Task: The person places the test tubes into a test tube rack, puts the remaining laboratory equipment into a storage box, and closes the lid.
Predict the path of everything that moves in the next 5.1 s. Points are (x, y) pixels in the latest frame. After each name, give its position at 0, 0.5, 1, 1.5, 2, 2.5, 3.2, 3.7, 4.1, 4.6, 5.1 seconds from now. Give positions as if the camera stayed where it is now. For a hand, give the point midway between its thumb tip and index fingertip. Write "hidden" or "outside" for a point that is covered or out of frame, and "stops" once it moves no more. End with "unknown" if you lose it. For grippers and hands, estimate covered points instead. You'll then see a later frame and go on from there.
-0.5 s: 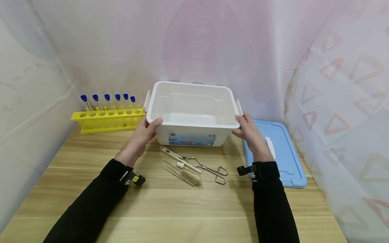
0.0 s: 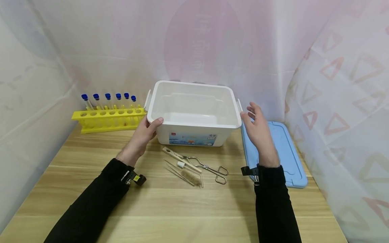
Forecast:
test tube brush with wire handle: (184, 173) (184, 173) (184, 173) (184, 173) (184, 173) (182, 171) (180, 172) (179, 172) (179, 171) (181, 161) (187, 148)
right hand: (240, 107) (225, 110) (202, 135) (191, 148) (181, 164) (182, 171) unknown

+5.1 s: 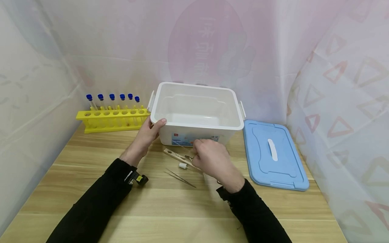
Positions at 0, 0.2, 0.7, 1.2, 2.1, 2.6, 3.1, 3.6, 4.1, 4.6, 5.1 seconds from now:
test tube brush with wire handle: (189, 149) (192, 143) (196, 128) (203, 119) (208, 102) (204, 109) (205, 119) hidden hidden hidden hidden
right hand: (194, 155) (195, 151) (202, 139) (206, 128) (209, 112) (205, 117) (208, 124) (214, 124) (206, 122) (201, 111) (200, 113)

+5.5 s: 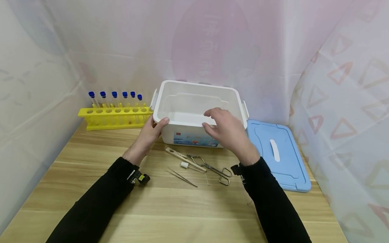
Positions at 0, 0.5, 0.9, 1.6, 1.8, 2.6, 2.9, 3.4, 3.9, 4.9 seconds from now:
metal tweezers: (182, 178) (182, 178) (182, 178) (182, 178) (179, 176) (180, 173) (183, 166) (186, 147) (195, 129) (205, 107)
right hand: (199, 120) (194, 132) (187, 143) (177, 169) (178, 173) (180, 169) (182, 163) (187, 150) (194, 132) (203, 110)

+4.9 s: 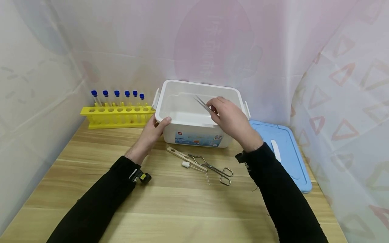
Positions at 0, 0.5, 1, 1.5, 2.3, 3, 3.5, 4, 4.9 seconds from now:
metal tweezers: (207, 107) (205, 110) (204, 114) (202, 121) hidden hidden hidden hidden hidden
right hand: (204, 110) (202, 112) (199, 115) (198, 121) (208, 128) (208, 130) (200, 121) (199, 110) (203, 111)

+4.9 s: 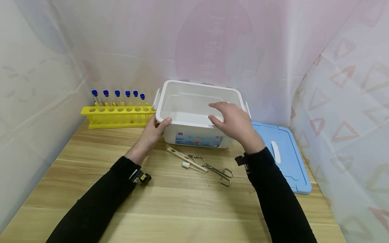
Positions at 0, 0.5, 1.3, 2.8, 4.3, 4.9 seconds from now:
metal crucible tongs: (211, 168) (211, 168) (211, 168) (209, 167) (212, 159) (214, 146)
right hand: (204, 111) (206, 119) (200, 139) (204, 166) (210, 160) (214, 148)

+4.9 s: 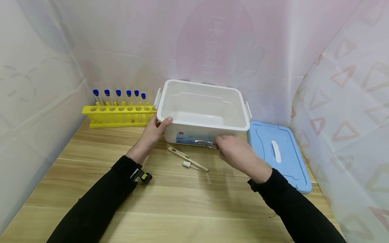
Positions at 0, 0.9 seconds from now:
metal crucible tongs: (215, 145) (222, 120)
right hand: (215, 148) (223, 123)

